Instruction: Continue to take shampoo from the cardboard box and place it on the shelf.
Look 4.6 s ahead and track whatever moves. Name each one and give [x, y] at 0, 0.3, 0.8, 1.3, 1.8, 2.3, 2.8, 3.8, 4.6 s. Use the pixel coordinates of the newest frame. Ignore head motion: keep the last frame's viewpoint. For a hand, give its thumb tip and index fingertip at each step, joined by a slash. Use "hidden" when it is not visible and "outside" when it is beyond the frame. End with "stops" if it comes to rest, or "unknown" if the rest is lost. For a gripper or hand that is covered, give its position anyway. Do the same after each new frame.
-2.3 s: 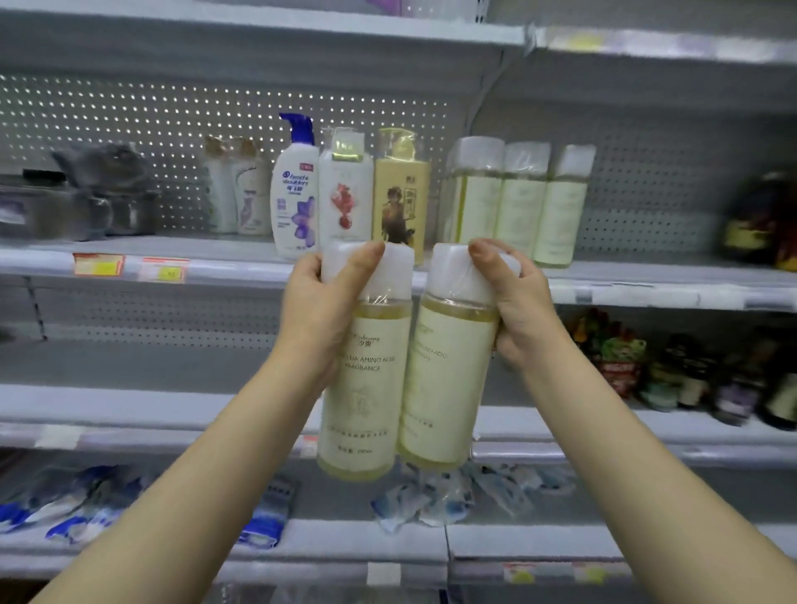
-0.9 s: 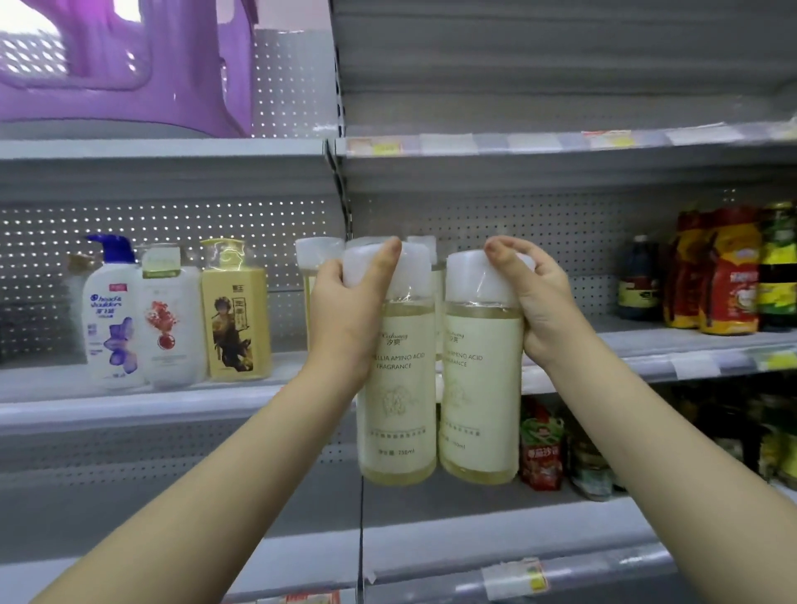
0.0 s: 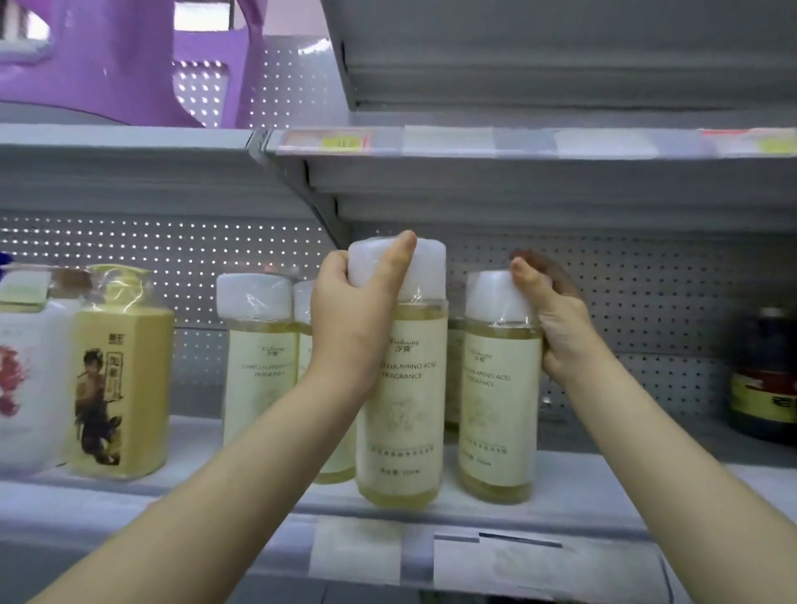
pale yellow shampoo bottle with white cap: [401, 374] [401, 378] [396, 383] [394, 384] [396, 382] [447, 373] [482, 388] [469, 386] [468, 387]
pale yellow shampoo bottle with white cap: [499, 386] [484, 388] [484, 389] [469, 375] [466, 370] hidden hidden hidden hidden
left hand: [408, 235]/[378, 274] [408, 238]/[382, 273] [401, 245]/[369, 288] [402, 243]/[372, 283] [403, 244]/[377, 283] [444, 224]/[421, 268] [428, 321]/[410, 281] [422, 323]/[398, 287] [420, 343]/[391, 253]
right hand: [510, 266]/[512, 260] [491, 280]/[495, 282] [464, 442]/[501, 342] [459, 414]/[473, 356] [454, 403]/[486, 340] [446, 424]/[456, 340] [484, 421]/[484, 365] [462, 421]/[471, 370] [457, 412]/[521, 342]

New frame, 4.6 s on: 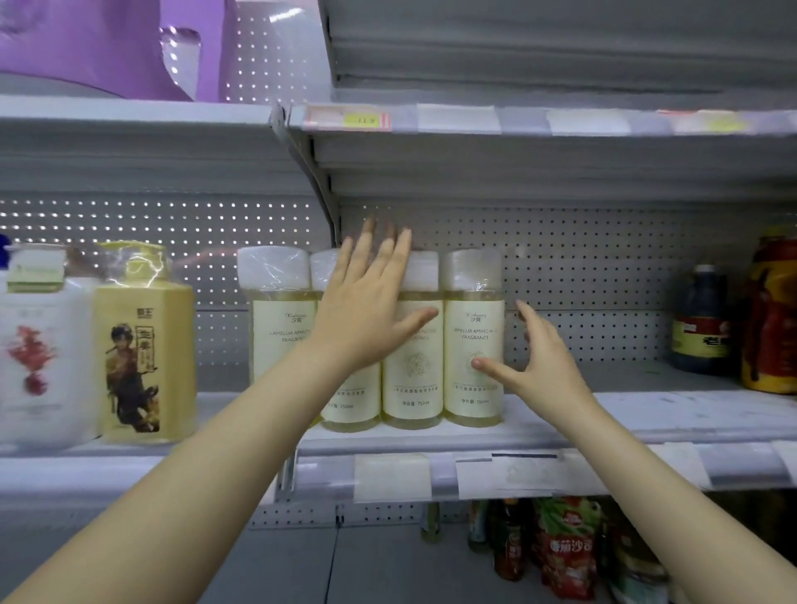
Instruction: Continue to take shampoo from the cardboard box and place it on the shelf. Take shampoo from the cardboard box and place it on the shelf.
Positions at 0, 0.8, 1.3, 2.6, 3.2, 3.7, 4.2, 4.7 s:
left hand: [437, 300]/[405, 222] [205, 534]/[209, 428] outside unknown
right hand: [468, 357]/[514, 298] [386, 516]/[378, 436] outside unknown

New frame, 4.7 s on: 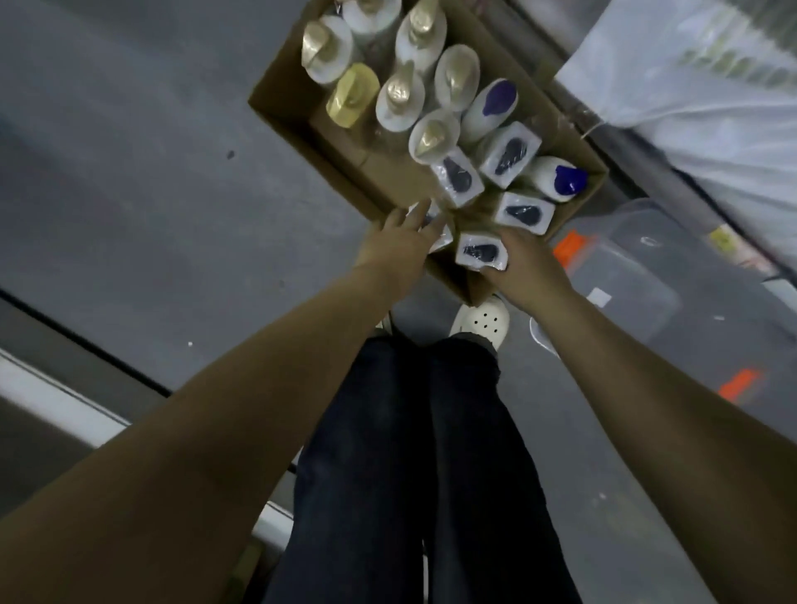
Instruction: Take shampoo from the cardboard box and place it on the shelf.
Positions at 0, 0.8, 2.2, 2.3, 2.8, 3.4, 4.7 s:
pale yellow shampoo bottle with white cap: [432, 229] [435, 249] hidden hidden hidden hidden hidden
pale yellow shampoo bottle with white cap: [481, 254] [494, 264] hidden hidden hidden hidden hidden
left hand: [415, 254]/[440, 206] [403, 282]/[414, 244] unknown
right hand: [481, 269]/[484, 232] [496, 282]/[516, 244] unknown

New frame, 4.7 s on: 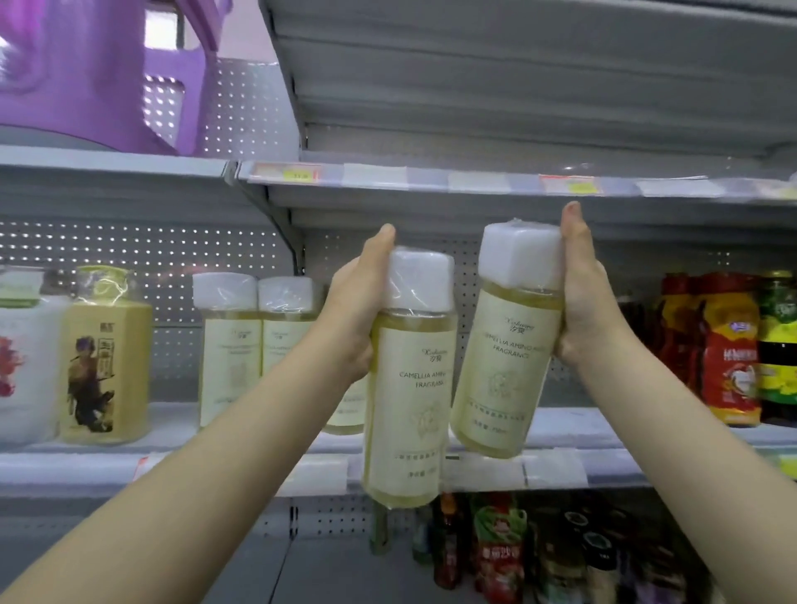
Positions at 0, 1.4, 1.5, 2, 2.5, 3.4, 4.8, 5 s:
pale yellow shampoo bottle with white cap: [410, 379] [400, 356] [401, 356] [401, 358] [400, 359] [401, 361] [416, 353] [451, 340]
pale yellow shampoo bottle with white cap: [509, 339] [461, 357] [461, 357] [453, 354] [445, 348] [437, 341] hidden hidden
left hand: [395, 228]/[414, 260] [383, 246]/[395, 271] [383, 246]/[396, 271] [380, 245]/[398, 273] [379, 246]/[397, 273] [379, 248]/[403, 276] [401, 234]/[407, 265] [419, 219]/[443, 254]
right hand: [564, 207]/[510, 237] [450, 394]/[466, 353] [453, 394]/[473, 353] [444, 390]/[461, 365] [430, 376]/[451, 353] [423, 367]/[435, 352] [444, 345]/[433, 329] [455, 367]/[439, 332]

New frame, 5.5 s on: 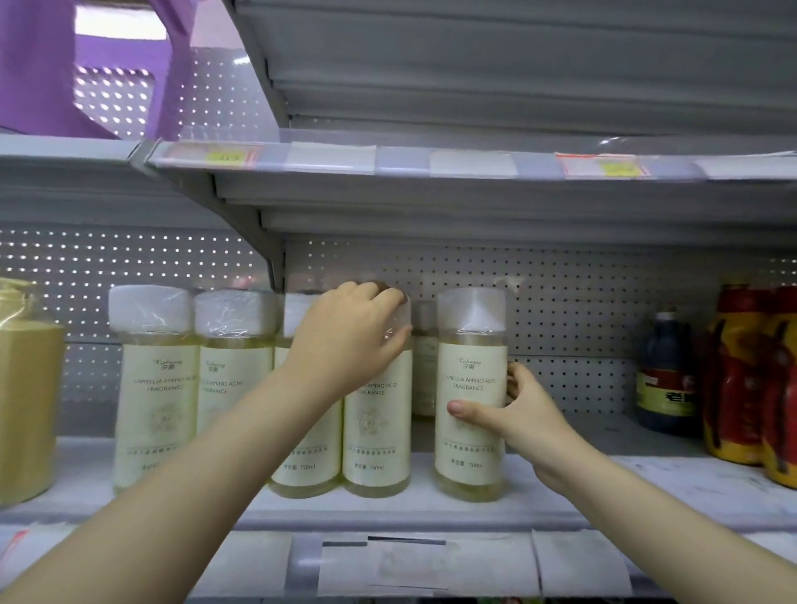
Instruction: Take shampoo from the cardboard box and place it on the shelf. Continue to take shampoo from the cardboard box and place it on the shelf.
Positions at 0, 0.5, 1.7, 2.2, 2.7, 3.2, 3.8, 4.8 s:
pale yellow shampoo bottle with white cap: [471, 394] [459, 389] [434, 368] [435, 367] [439, 389] [439, 389] [439, 389] hidden
left hand: [404, 321]/[396, 300] [389, 315]/[386, 308] [393, 312]/[382, 302] [394, 318]/[381, 308] [353, 350]/[343, 290] outside unknown
right hand: [446, 408]/[477, 366] [441, 419]/[459, 381] [427, 392]/[437, 358] [427, 386]/[455, 346] [417, 332]/[422, 308] outside unknown

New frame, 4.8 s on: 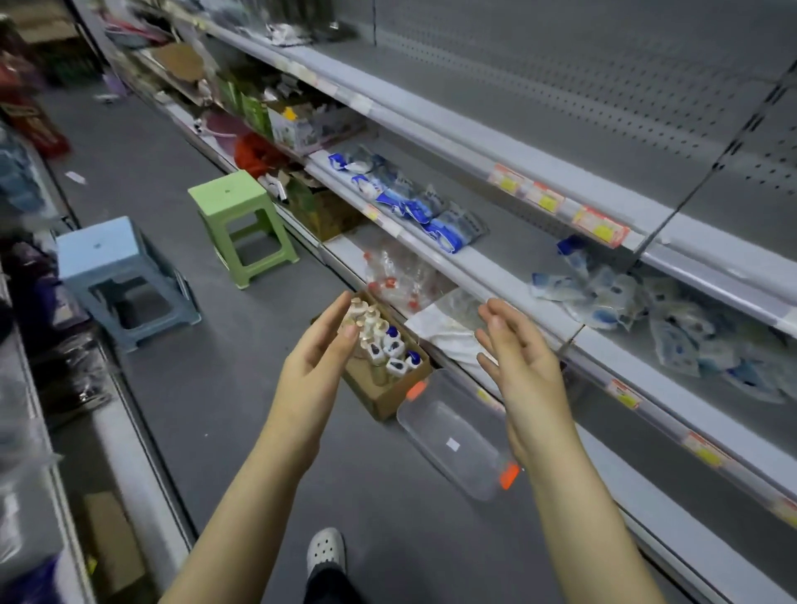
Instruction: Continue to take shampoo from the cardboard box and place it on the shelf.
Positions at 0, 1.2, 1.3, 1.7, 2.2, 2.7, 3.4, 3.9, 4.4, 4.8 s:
pale yellow shampoo bottle with white cap: [377, 362] [377, 362] [377, 362] [377, 362] [377, 362] [377, 359] [367, 362] [332, 271] [342, 145] [447, 113]
pale yellow shampoo bottle with white cap: [396, 370] [396, 370] [396, 370] [396, 370] [396, 370] [394, 366] [392, 365] [367, 262] [389, 134] [527, 100]
left hand: [353, 322]/[351, 286] [296, 219]/[299, 205] [302, 223]/[304, 210] [328, 258]/[329, 258] [361, 326]/[359, 330] [365, 358]/[378, 341] [356, 358]/[358, 345] [326, 257]/[325, 241] [337, 90]/[342, 64] outside
right hand: [491, 317]/[485, 297] [378, 204]/[375, 197] [379, 208]/[376, 202] [380, 262]/[379, 262] [383, 330]/[385, 330] [389, 366]/[397, 358] [391, 365]/[397, 357] [369, 253]/[381, 246] [398, 91]/[424, 86] outside

